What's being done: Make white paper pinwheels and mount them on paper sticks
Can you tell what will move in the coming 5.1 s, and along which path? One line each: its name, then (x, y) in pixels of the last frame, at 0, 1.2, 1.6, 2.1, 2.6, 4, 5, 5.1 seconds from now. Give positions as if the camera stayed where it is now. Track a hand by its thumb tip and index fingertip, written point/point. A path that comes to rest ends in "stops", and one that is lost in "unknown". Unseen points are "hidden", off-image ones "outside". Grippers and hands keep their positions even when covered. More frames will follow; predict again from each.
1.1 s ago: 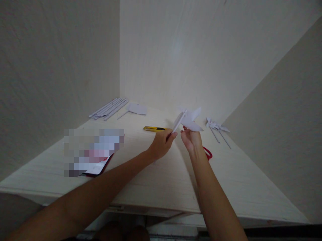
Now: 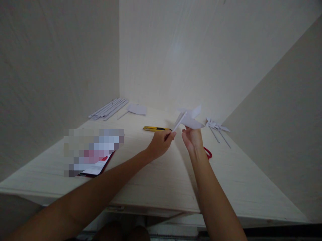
white paper pinwheel on a stick: (189, 118) (173, 116) (155, 103) (151, 98) (157, 109) (173, 123) (178, 124) (188, 124)
left hand: (176, 132)/(172, 142) (173, 127)/(174, 137) (157, 114)/(163, 121) (154, 111)/(161, 114) (158, 119)/(161, 121) (173, 137)/(173, 140) (174, 137)/(173, 142) (175, 138)/(173, 142)
right hand: (188, 123)/(186, 120) (186, 118)/(187, 115) (160, 132)/(162, 139) (158, 140)/(160, 145) (160, 150)/(163, 155) (165, 162)/(166, 170) (184, 160)/(181, 165) (196, 155)/(194, 157)

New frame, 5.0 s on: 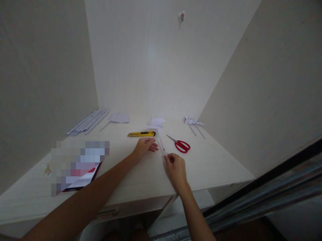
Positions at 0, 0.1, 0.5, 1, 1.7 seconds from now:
white paper pinwheel on a stick: (157, 127) (166, 125) (178, 121) (184, 121) (182, 121)
right hand: (166, 156)/(165, 160) (176, 149)/(175, 151) (189, 133)/(191, 134) (193, 133)/(194, 134) (192, 128)/(192, 128)

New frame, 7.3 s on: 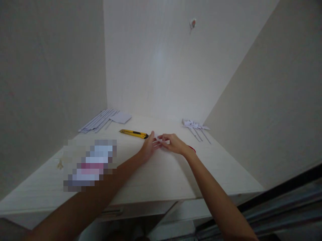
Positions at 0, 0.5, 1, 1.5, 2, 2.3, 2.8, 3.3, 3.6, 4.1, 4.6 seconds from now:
white paper square: (157, 139) (155, 135) (163, 135) (157, 140) (162, 142) (164, 139) (160, 132) (159, 136) (158, 139) stops
left hand: (156, 133)/(158, 135) (148, 134)/(147, 128) (149, 139)/(148, 136) (141, 139)/(143, 137) (158, 147)/(161, 138) (160, 146)/(161, 138) (154, 137)/(155, 138) (157, 138)/(153, 131) (156, 137)/(154, 134) (156, 136)/(155, 136) (157, 136)/(155, 136)
right hand: (161, 141)/(160, 141) (163, 134)/(162, 133) (170, 136)/(170, 136) (165, 138)/(163, 138) (169, 137)/(165, 134) (171, 134)/(168, 134) (169, 140)/(166, 137) (166, 140)/(166, 139) (164, 141)/(164, 141) (164, 139)/(164, 139) (165, 138)/(164, 136)

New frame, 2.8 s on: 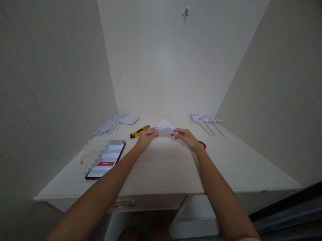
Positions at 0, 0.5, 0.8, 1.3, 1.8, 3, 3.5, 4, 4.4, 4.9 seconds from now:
white paper square: (165, 129) (164, 133) (163, 136) (162, 137) (163, 138) (162, 136) stops
left hand: (159, 134)/(160, 135) (161, 134)/(158, 128) (161, 134)/(159, 131) (161, 133)/(160, 132) (161, 133)/(160, 133) (159, 131)/(159, 131) stops
right hand: (174, 136)/(171, 133) (171, 135)/(172, 135) (168, 137)/(169, 137) (168, 135)/(169, 136) (169, 134)/(168, 132) (171, 131)/(171, 122) (173, 129)/(172, 128) stops

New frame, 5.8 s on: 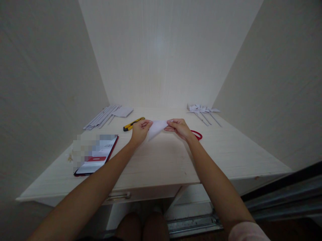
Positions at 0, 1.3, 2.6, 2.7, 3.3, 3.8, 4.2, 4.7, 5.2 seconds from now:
white paper square: (157, 128) (161, 128) (166, 121) (166, 120) (160, 122) stops
left hand: (153, 123)/(152, 124) (162, 130)/(161, 131) (158, 125)/(158, 128) (158, 124)/(158, 127) (157, 123)/(154, 121) (156, 122)/(157, 123) (146, 118)/(153, 115) (154, 120)/(158, 124) (158, 124)/(157, 128)
right hand: (166, 122)/(166, 123) (163, 124)/(162, 125) (171, 116)/(170, 117) (171, 116)/(170, 117) (166, 118)/(165, 119) (165, 119)/(164, 120) stops

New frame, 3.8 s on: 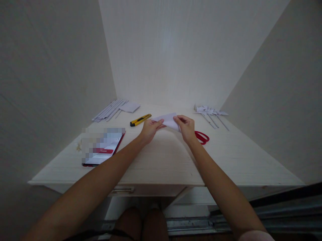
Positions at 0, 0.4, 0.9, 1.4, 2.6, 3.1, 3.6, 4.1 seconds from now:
white paper square: (169, 120) (167, 121) (169, 121) (167, 122) (167, 116) (172, 113) (177, 116) (166, 121)
left hand: (164, 119)/(166, 121) (154, 115)/(162, 112) (163, 117)/(166, 122) (166, 122)/(165, 126) (171, 126)/(171, 128) (173, 128)/(171, 134) (175, 135)/(171, 136) (168, 121)/(172, 126)
right hand: (174, 117)/(173, 118) (172, 118)/(171, 119) (174, 118)/(173, 119) (172, 119)/(172, 120) (174, 116)/(174, 119) (177, 116)/(178, 117) (181, 118)/(182, 117) (172, 120)/(172, 121)

